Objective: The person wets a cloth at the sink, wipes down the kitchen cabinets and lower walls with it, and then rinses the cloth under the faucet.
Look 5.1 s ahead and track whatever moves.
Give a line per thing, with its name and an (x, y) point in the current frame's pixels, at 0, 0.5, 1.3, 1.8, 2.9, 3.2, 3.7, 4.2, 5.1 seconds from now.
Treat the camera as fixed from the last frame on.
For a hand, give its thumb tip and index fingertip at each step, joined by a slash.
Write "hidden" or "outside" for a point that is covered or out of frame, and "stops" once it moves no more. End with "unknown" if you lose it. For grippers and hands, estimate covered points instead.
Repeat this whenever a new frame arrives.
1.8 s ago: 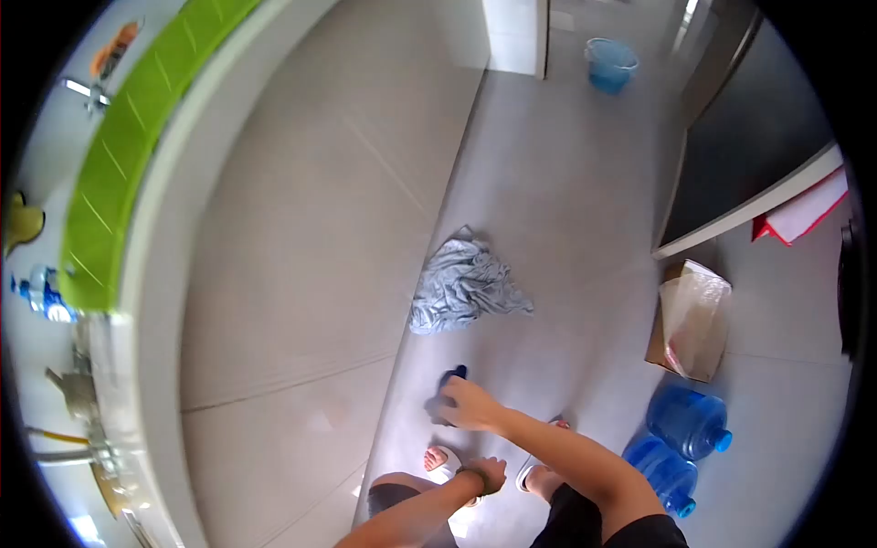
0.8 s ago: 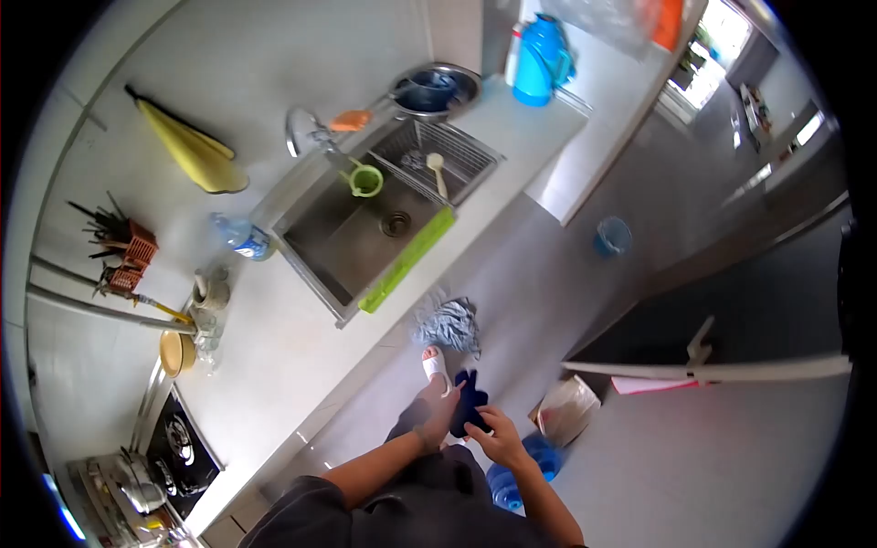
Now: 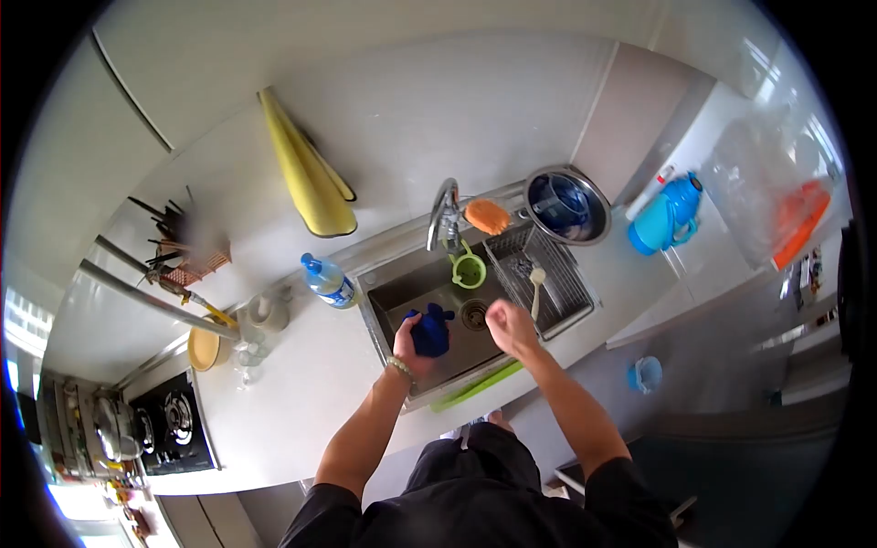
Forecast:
dark blue cloth: (432, 330) (430, 279) (440, 285) (426, 270) (437, 282) (424, 280) (430, 274) (428, 291) (426, 321)
chrome faucet handle: (454, 238) (451, 235) (446, 222) stops
left hand: (420, 315)/(438, 312) (414, 264)/(429, 261) (418, 259)/(401, 268) (431, 263)/(424, 271) (426, 269)/(424, 273) (421, 270)/(412, 275) (438, 270)/(420, 265) (440, 274)/(430, 255) (412, 302)/(416, 309)
right hand: (488, 316)/(494, 318) (447, 264)/(445, 236) (429, 260)/(416, 266) (430, 261)/(416, 277) (427, 257)/(415, 267) (423, 259)/(413, 280) (440, 247)/(422, 258) (436, 266)/(421, 275) (458, 239)/(448, 259)

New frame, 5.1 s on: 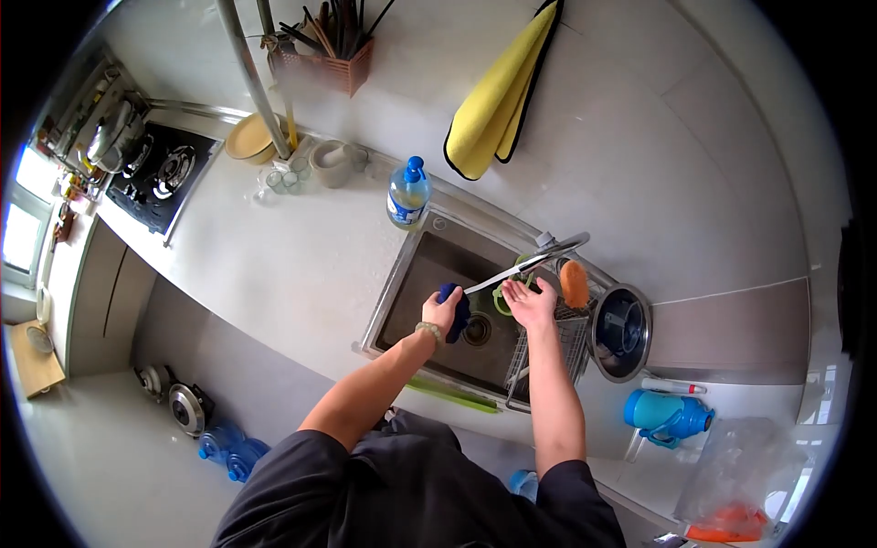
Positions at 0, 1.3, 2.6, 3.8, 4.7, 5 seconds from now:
dark blue cloth: (454, 311) (508, 331) (497, 366) (485, 335) (476, 332) (474, 328)
left hand: (461, 287)/(455, 293) (539, 316)/(517, 311) (496, 364)/(506, 344) (482, 344)/(491, 323) (472, 343)/(482, 326) (465, 337)/(467, 322)
right hand: (540, 278)/(515, 280) (506, 341)/(517, 334) (511, 376)/(491, 351) (482, 341)/(486, 340) (468, 339)/(474, 339) (472, 339)/(482, 331)

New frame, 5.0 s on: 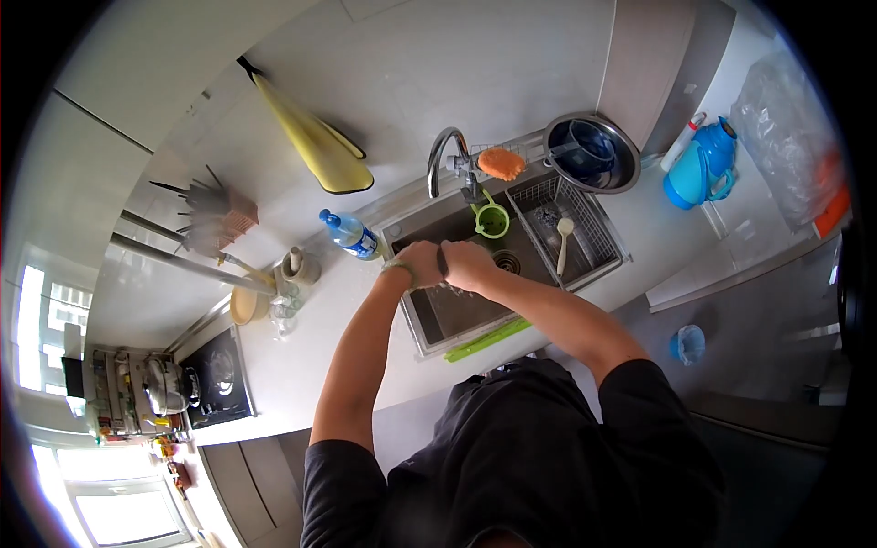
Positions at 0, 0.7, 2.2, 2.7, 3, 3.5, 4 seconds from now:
dark blue cloth: (441, 262) (446, 264) (530, 359) (595, 398) (643, 413) (661, 378) (703, 347)
left hand: (441, 273)/(436, 264) (439, 275)/(439, 258) (515, 355)/(521, 345) (588, 383)/(588, 382) (634, 418)/(634, 399) (659, 362)/(658, 363) (695, 342)/(691, 343)
right hand: (446, 269)/(448, 258) (443, 289)/(448, 288) (539, 356)/(534, 350) (613, 391)/(604, 393) (665, 402)/(654, 404) (660, 408)/(660, 415) (715, 355)/(709, 365)

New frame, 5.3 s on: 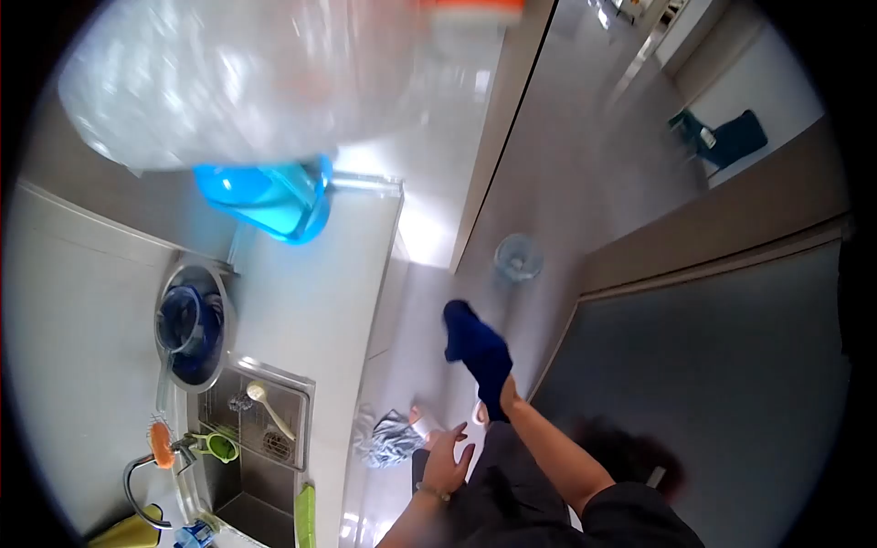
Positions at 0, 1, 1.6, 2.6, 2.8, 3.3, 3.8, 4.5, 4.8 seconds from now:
dark blue cloth: (478, 352) (363, 321) (386, 285) hidden hidden hidden (412, 279) (389, 295) (382, 326)
left hand: (471, 448)/(461, 426) (445, 394)/(443, 396) (452, 397)/(450, 396) unknown
right hand: (484, 356)/(469, 346) (357, 351)/(353, 334) (354, 289)/(358, 271) unknown

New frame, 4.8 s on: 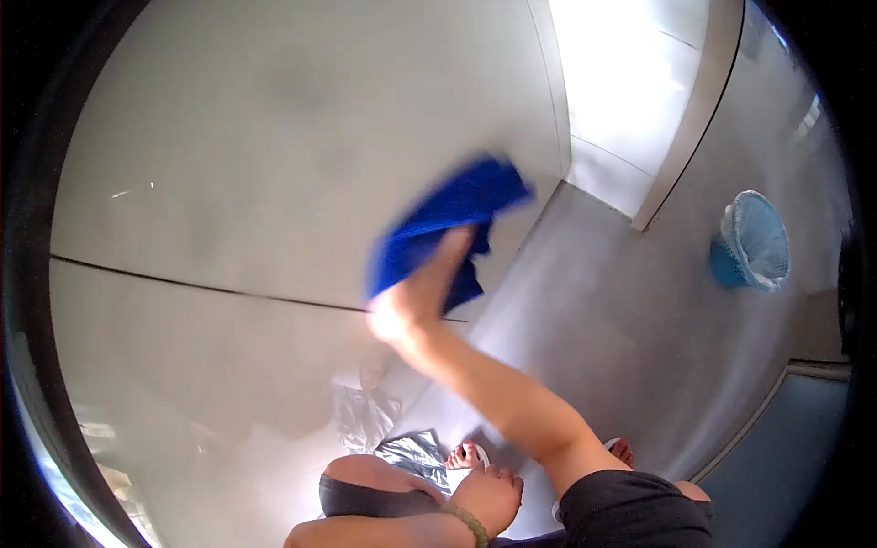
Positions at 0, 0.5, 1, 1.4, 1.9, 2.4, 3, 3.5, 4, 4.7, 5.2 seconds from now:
dark blue cloth: (438, 233) (423, 285) (199, 289) (479, 281) (533, 216) (475, 310) (497, 230) (274, 351) (166, 371) (169, 350) (141, 484)
left hand: (512, 495)/(502, 487) (494, 509)/(482, 500) (504, 515)/(502, 502) (495, 505)/(485, 496) (523, 501)/(511, 489) (524, 492)/(510, 480) (518, 488)/(508, 479) (521, 521)/(509, 514) (509, 501)/(502, 504) outside/(470, 542) outside/(426, 540)
right hand: (402, 226)/(431, 200) (366, 322)/(376, 305) (148, 422)/(111, 328) (471, 275)/(493, 266) (542, 195)/(551, 203) (465, 306)/(484, 302) (460, 248)/(488, 226) (279, 408)/(249, 373) (203, 422)/(146, 396) (182, 402)/(154, 342) (153, 480)/(117, 451)

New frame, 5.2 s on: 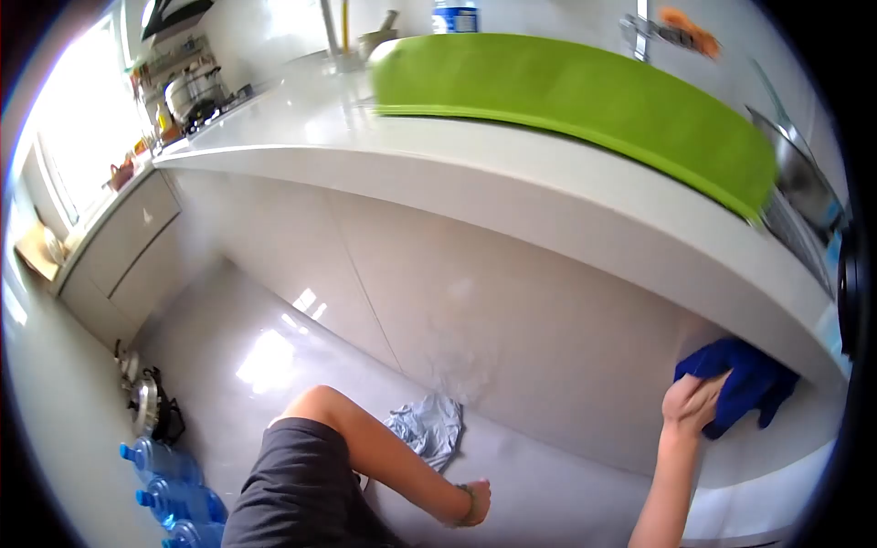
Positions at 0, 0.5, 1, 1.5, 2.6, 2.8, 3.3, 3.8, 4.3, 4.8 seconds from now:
dark blue cloth: (737, 382) (387, 234) (257, 194) (310, 223) (294, 289) (337, 334) (282, 275) (311, 352) (293, 325) (291, 310)
left hand: (460, 522)/(463, 514) (413, 505)/(424, 497) (389, 484)/(399, 471) (361, 473)/(355, 461) (337, 461)/(332, 456) (338, 462)/(333, 457) (339, 462)/(335, 458) (335, 413)/(338, 414) (297, 333)/(298, 321) (297, 309)/(293, 307)
right hand: (707, 363)/(743, 338) (382, 256)/(357, 205) (254, 222)/(237, 199) (322, 238)/(305, 206) (292, 300)/(281, 288) (331, 343)/(322, 334) (285, 290)/(277, 284) (317, 338)/(322, 335) (264, 340)/(260, 318) (318, 398)/(319, 389)

